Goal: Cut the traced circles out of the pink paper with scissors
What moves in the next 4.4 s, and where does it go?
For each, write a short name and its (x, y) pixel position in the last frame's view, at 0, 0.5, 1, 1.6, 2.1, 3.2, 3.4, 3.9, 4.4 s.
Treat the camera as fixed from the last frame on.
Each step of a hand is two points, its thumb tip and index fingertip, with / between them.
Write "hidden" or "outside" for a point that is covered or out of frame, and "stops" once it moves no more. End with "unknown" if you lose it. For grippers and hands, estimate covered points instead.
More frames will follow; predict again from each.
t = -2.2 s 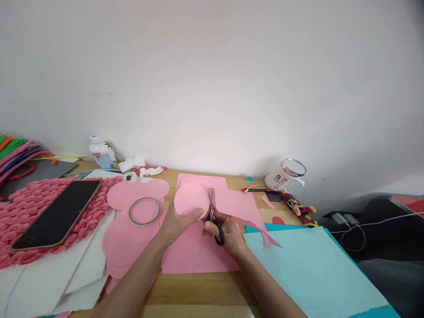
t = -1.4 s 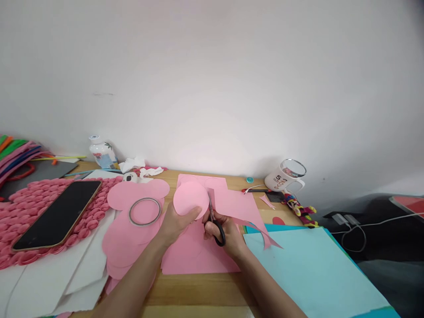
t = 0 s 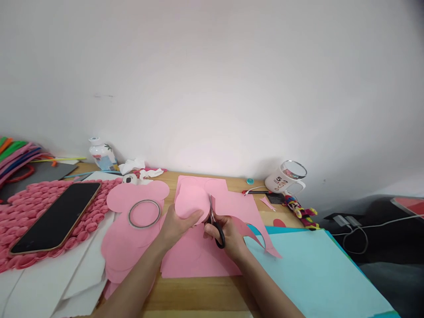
black-handled scissors: (213, 222) (214, 222) (214, 221) (214, 222) (215, 221) (215, 220) (215, 220) (217, 220) (223, 216)
pink paper circle: (192, 203) (192, 202) (191, 201) (191, 200) (194, 201) (193, 199) (193, 199) (191, 197) (201, 203)
pink paper sheet with traced circles: (235, 219) (235, 219) (235, 218) (235, 218) (235, 217) (234, 215) (235, 214) (233, 207) (233, 207)
left hand: (202, 210)/(201, 210) (201, 209)/(197, 210) (200, 208)/(196, 212) (198, 206)/(193, 214) (200, 210)/(194, 213) (197, 206)/(190, 213) (197, 205)/(188, 213) (194, 200)/(188, 216) (202, 204)/(201, 224)
right hand: (202, 226)/(206, 235) (202, 226)/(207, 234) (203, 226)/(209, 234) (203, 227)/(207, 233) (204, 225)/(206, 226) (206, 224)/(208, 229) (206, 224)/(208, 231) (207, 221)/(208, 224) (208, 217)/(212, 216)

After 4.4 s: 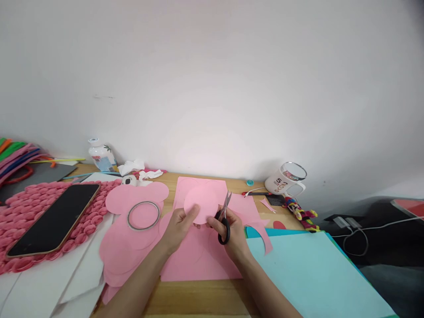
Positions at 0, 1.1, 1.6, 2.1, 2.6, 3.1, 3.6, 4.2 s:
black-handled scissors: (223, 218) (215, 222) stops
pink paper circle: (201, 205) (193, 204) stops
right hand: (208, 219)/(212, 219) (209, 231)/(207, 230) (207, 230)/(206, 227) (207, 230)/(205, 229) (206, 229)/(207, 231) stops

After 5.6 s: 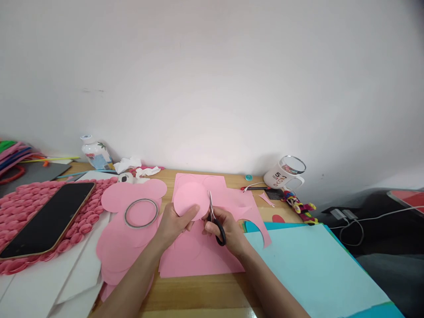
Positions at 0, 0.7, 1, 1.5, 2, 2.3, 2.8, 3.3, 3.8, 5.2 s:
black-handled scissors: (213, 218) (214, 217) (216, 215) (219, 213) (223, 209) (222, 208) (223, 209) (222, 211) (229, 206) (209, 221)
pink paper circle: (191, 201) (192, 201) (193, 201) (185, 193) (159, 191) (142, 210) stops
pink paper sheet with traced circles: (231, 204) (231, 204) (231, 204) (231, 204) (231, 204) (231, 204) (209, 208) (205, 157) (207, 159) (183, 188)
left hand: (199, 207)/(191, 221) (200, 209)/(193, 223) (200, 209)/(193, 224) (196, 202)/(193, 216) (164, 187)/(164, 180) (186, 194)/(180, 188) (201, 216)/(200, 198) (182, 195)/(175, 195) (178, 195)/(171, 192) (197, 203)/(193, 209)
right hand: (202, 226)/(205, 223) (204, 222)/(208, 228) (206, 217)/(211, 227) (209, 212)/(209, 217) (214, 204)/(210, 202) (213, 206)/(209, 207) (213, 207)/(210, 207) (209, 209)/(214, 203) (217, 203)/(226, 194) (196, 229)/(196, 219)

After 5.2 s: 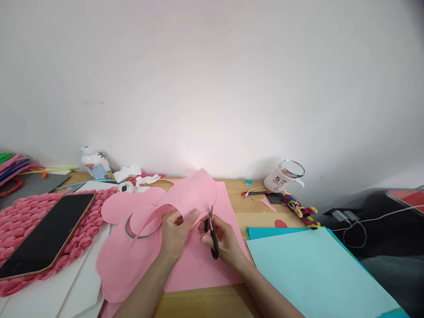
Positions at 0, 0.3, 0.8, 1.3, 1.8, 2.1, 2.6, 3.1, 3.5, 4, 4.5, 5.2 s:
black-handled scissors: (212, 230) (214, 229) (214, 227) (217, 226) (218, 225) (221, 224) stops
left hand: (200, 212)/(196, 218) (205, 215)/(197, 227) (205, 216)/(188, 235) (208, 218)/(189, 238) (210, 219)/(190, 240) (212, 219)/(192, 240) (211, 219)/(196, 240) (213, 222)/(193, 241) (214, 222)/(194, 240) (213, 220)/(195, 242) stops
right hand: (200, 239)/(200, 228) (202, 236)/(206, 229) (201, 230)/(205, 231) (204, 229)/(212, 226) (205, 226)/(211, 227) (206, 225)/(213, 222) (206, 225)/(214, 226) (207, 224)/(214, 224) (206, 223)/(215, 225) (209, 221)/(213, 226) stops

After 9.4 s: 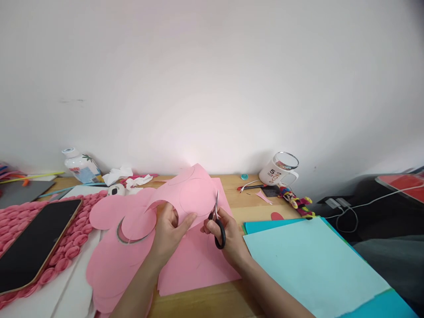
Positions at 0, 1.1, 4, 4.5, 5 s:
black-handled scissors: (217, 220) (216, 219) (211, 223) (210, 224) (209, 226)
pink paper sheet with traced circles: (184, 193) (185, 192) hidden hidden (181, 202)
left hand: (195, 215)/(176, 219) (195, 212)/(184, 196) unknown
right hand: (205, 220)/(207, 220) (206, 221)/(207, 220) (200, 225)/(203, 214) (200, 226)/(201, 215) (195, 232)/(203, 213)

